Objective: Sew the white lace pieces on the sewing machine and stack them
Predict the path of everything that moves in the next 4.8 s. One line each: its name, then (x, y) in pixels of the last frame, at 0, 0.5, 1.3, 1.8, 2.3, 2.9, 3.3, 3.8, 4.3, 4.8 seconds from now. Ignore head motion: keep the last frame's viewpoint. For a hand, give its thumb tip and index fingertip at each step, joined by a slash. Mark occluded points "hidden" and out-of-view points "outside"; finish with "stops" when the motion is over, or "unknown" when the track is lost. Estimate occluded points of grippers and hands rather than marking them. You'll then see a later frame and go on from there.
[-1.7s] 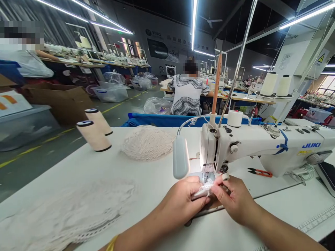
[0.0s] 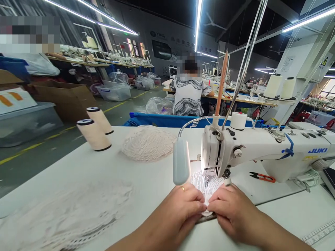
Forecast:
white lace piece: (207, 190) (206, 182) (204, 181) (205, 179) (206, 213) (210, 209) (210, 201) (207, 193) (206, 185) (204, 180)
left hand: (198, 206)/(208, 216) (197, 196)/(206, 204) (194, 193)/(202, 199) (195, 188)/(203, 185) (193, 198)/(195, 209) (200, 205)/(205, 212) (199, 200)/(206, 204) (195, 207)/(204, 218) (193, 203)/(203, 208) (198, 186)/(200, 198)
right hand: (219, 211)/(209, 218) (220, 205)/(211, 207) (219, 196)/(208, 194) (218, 191)/(208, 184) (222, 200)/(217, 206) (222, 203)/(217, 211) (225, 197)/(217, 202) (221, 208)/(211, 214) (219, 205)/(207, 208) (221, 198)/(208, 198)

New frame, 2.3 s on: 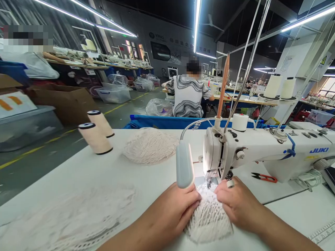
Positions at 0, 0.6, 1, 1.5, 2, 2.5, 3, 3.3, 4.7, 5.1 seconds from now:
white lace piece: (208, 215) (213, 210) (212, 203) (209, 195) (208, 187) (206, 182) (208, 181) stops
left hand: (196, 200)/(197, 212) (202, 207)/(208, 214) (202, 202)/(209, 206) (197, 209)/(206, 220) (195, 205)/(205, 210) (200, 188)/(202, 200) (203, 190)/(202, 194) (202, 183)/(201, 193) (199, 189)/(203, 201) (198, 193)/(206, 200)
right hand: (224, 201)/(219, 208) (225, 205)/(219, 212) (227, 199)/(219, 203) (224, 210)/(214, 215) (221, 206)/(210, 210) (224, 199)/(210, 199) (224, 200)/(209, 198) (223, 192)/(209, 193) (225, 200)/(214, 202) (224, 201)/(213, 204)

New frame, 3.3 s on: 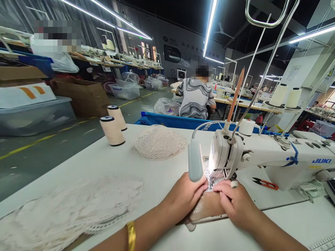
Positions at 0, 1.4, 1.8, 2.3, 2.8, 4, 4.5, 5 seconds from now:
white lace piece: (211, 181) (212, 182) (211, 181) (210, 181) (209, 181) (221, 219) (220, 221) (219, 224)
left hand: (205, 182)/(203, 192) (202, 187)/(205, 199) (202, 192)/(208, 200) (201, 191)/(209, 195) (200, 189)/(205, 187) unknown
right hand: (225, 193)/(211, 193) (226, 201)/(215, 203) (225, 203)/(215, 204) (225, 199)/(212, 192) (223, 188)/(217, 193) (221, 201)/(225, 200) (219, 201)/(224, 203) (215, 211)/(220, 209)

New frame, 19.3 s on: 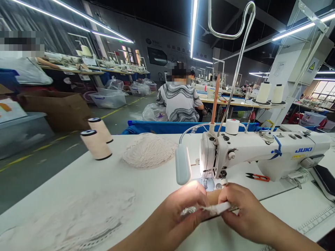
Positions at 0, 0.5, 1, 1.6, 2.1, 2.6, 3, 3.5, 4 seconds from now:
white lace piece: (212, 209) (209, 206) (204, 192) (205, 186) (205, 185) (205, 183) (204, 184) stops
left hand: (208, 210)/(204, 222) (201, 217)/(202, 232) (196, 206)/(202, 212) (195, 206)/(205, 202) (195, 204)/(205, 200) (194, 207)/(206, 200) (194, 206)/(205, 200) (197, 203)/(206, 205) (197, 203)/(206, 204)
right hand: (220, 210)/(221, 212) (218, 201)/(213, 202) (218, 207)/(207, 207) (220, 199)/(207, 198) (220, 199)/(209, 198) (219, 197)/(207, 193) (220, 197)/(208, 193) (220, 201)/(209, 200) (220, 199)/(210, 200)

